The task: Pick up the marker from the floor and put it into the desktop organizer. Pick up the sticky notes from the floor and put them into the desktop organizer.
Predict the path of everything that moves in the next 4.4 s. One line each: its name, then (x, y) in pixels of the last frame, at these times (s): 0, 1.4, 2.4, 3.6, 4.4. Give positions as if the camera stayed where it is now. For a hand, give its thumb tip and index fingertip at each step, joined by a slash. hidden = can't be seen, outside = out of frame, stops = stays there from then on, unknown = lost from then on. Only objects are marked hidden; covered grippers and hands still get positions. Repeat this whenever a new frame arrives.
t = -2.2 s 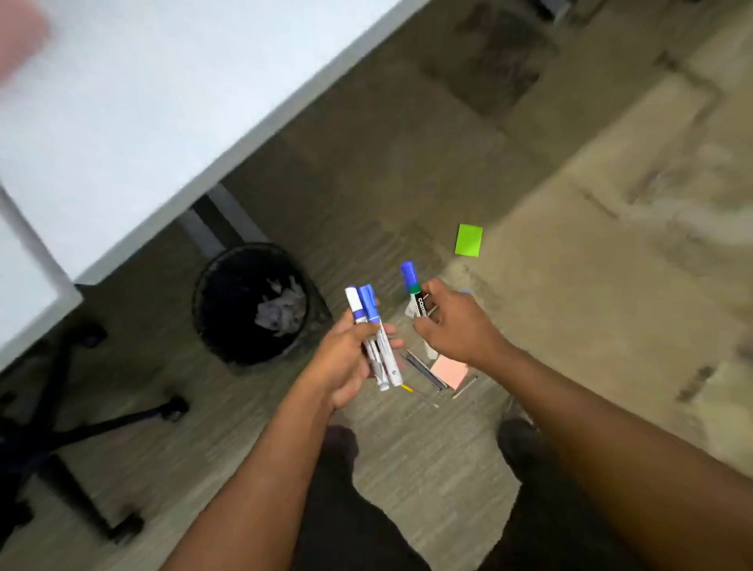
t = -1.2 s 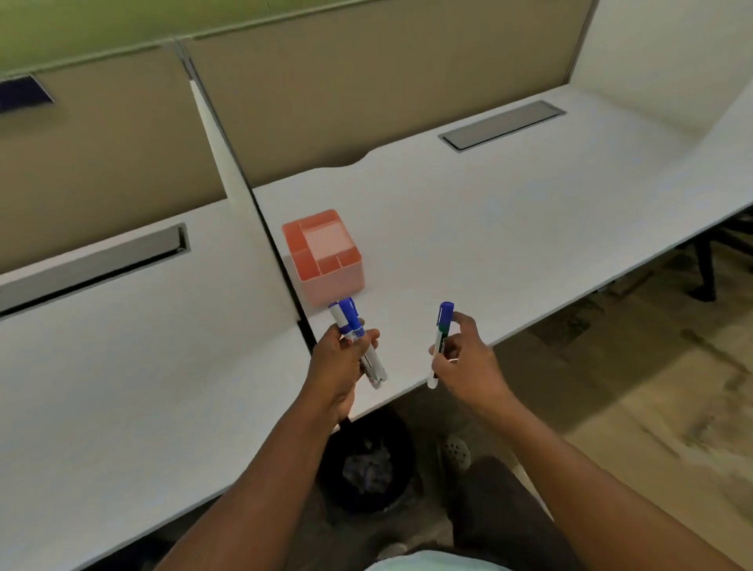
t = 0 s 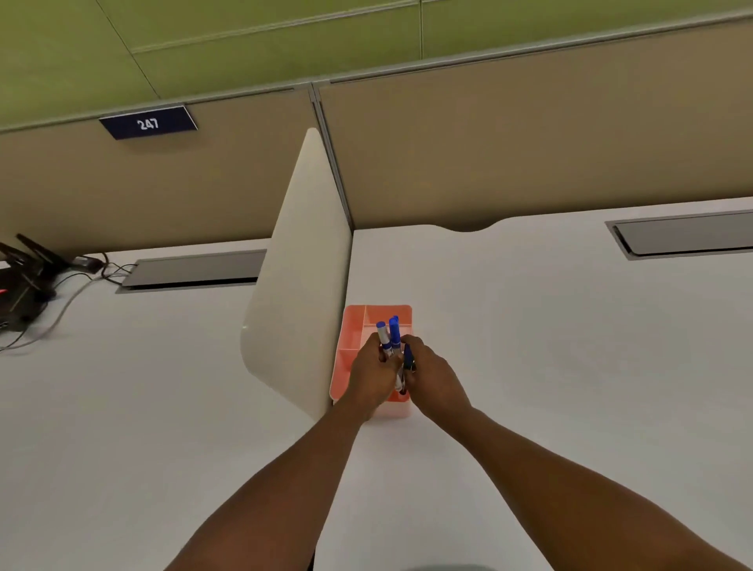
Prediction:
pair of white markers with blue and white caps: (389, 345) (386, 384) stops
black and white marker with blue cap: (407, 360) (404, 382) stops
left hand: (398, 351)/(398, 338) (392, 428)/(375, 386) outside outside outside
right hand: (402, 366)/(398, 348) (403, 437)/(422, 399) outside outside outside

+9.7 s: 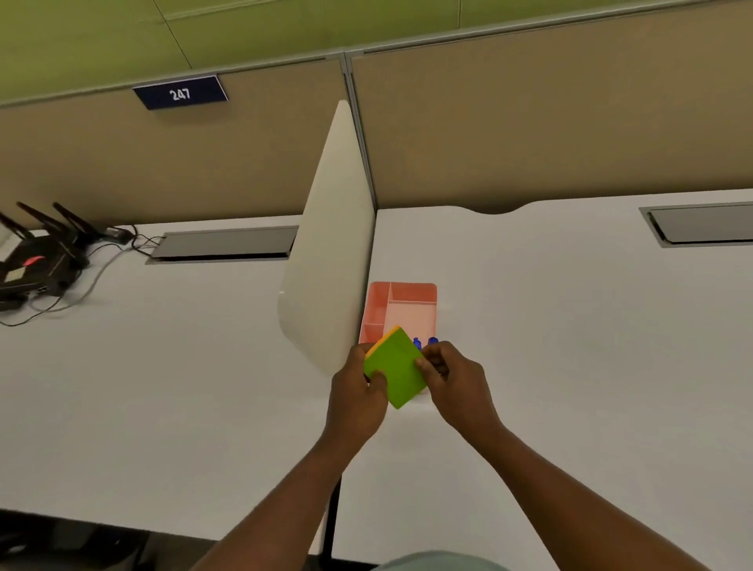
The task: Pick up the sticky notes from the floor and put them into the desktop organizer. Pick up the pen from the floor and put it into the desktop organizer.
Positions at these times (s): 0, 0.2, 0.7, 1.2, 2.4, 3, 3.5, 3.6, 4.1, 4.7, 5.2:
pink sticky note pad: (394, 365) (374, 318) (369, 278) (381, 295) (363, 310) hidden hidden hidden hidden hidden hidden
orange sticky note pad: (385, 344) (362, 304) (361, 275) (379, 298) (368, 302) stops
green sticky note pad: (397, 369) (376, 321) (372, 283) (383, 299) (374, 305) stops
left hand: (376, 370)/(378, 347) (359, 332)/(355, 312) (368, 299)/(360, 286) (385, 309)/(371, 302) (381, 369)/(364, 336) (341, 565)/(343, 495) outside outside outside outside outside
right hand: (419, 359)/(420, 356) (423, 319)/(421, 317) (446, 316)/(442, 312) (442, 317)/(445, 309) (419, 387)/(442, 352) outside outside outside outside outside outside

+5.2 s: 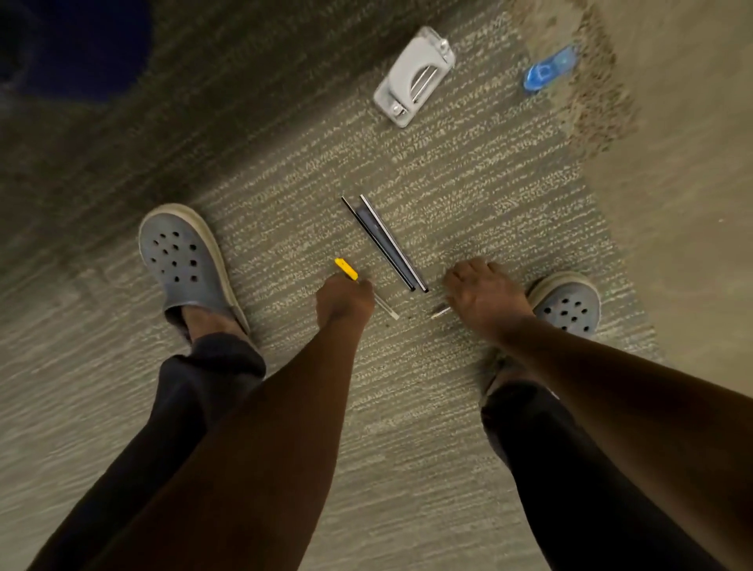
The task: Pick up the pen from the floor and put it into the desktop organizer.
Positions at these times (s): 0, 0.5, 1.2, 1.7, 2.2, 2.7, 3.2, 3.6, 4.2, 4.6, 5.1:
pen with yellow cap: (365, 287) (359, 247) (389, 234) (374, 268) hidden hidden hidden hidden hidden hidden hidden
dark gray pen: (382, 244) (382, 244) (380, 221) (392, 272) hidden hidden hidden hidden hidden hidden hidden
pair of long black and silver pencils: (388, 244) (388, 244) (384, 224) (402, 274) hidden hidden hidden hidden hidden hidden hidden
short striped pencil: (449, 308) (443, 282) (439, 248) (482, 267) hidden hidden hidden hidden hidden hidden hidden
left hand: (367, 275)/(357, 288) (395, 232)/(371, 250) (385, 240)/(371, 229) (406, 257)/(416, 246) unknown
right hand: (456, 299)/(457, 281) (439, 280)/(444, 278) (435, 256)/(440, 252) (463, 232)/(454, 241) unknown

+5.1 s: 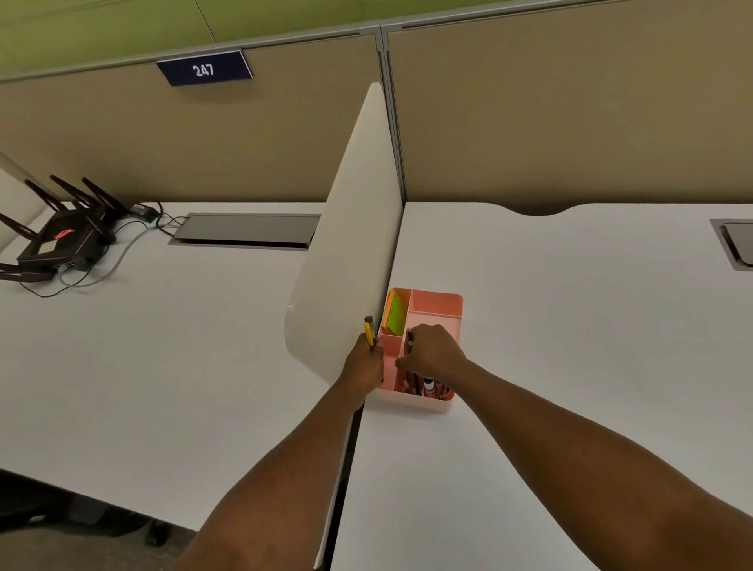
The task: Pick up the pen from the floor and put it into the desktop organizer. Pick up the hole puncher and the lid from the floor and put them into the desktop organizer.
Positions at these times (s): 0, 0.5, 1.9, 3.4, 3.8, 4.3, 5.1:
dark gray pen: (374, 341) (387, 345) (387, 352) stops
left hand: (384, 335)/(385, 336) (394, 343)/(380, 319) outside/(347, 533) outside outside outside outside
right hand: (396, 357)/(409, 351) (389, 340)/(409, 318) outside outside outside outside outside

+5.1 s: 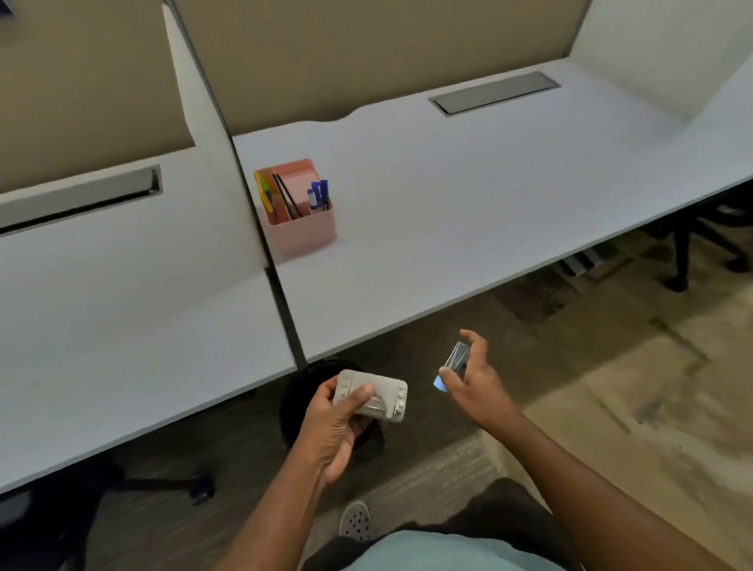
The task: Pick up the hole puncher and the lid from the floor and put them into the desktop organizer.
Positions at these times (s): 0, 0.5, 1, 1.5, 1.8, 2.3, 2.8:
gray hole puncher: (371, 396) (328, 289) (301, 151) (299, 167) (301, 180) stops
small blue plastic lid: (452, 366) (377, 265) (344, 154) (322, 163) (324, 178) (314, 149) hidden
left hand: (373, 392)/(359, 375) (322, 261)/(329, 273) (306, 124)/(298, 132) (268, 149)/(241, 157) (278, 182)/(268, 190) (311, 204)/(260, 204) (311, 207)/(259, 204)
right hand: (441, 368)/(457, 329) (367, 267)/(373, 236) (313, 125)/(313, 138) (302, 153)/(303, 157) (304, 172)/(307, 176) (310, 138)/(312, 135) (302, 162)/(295, 164)

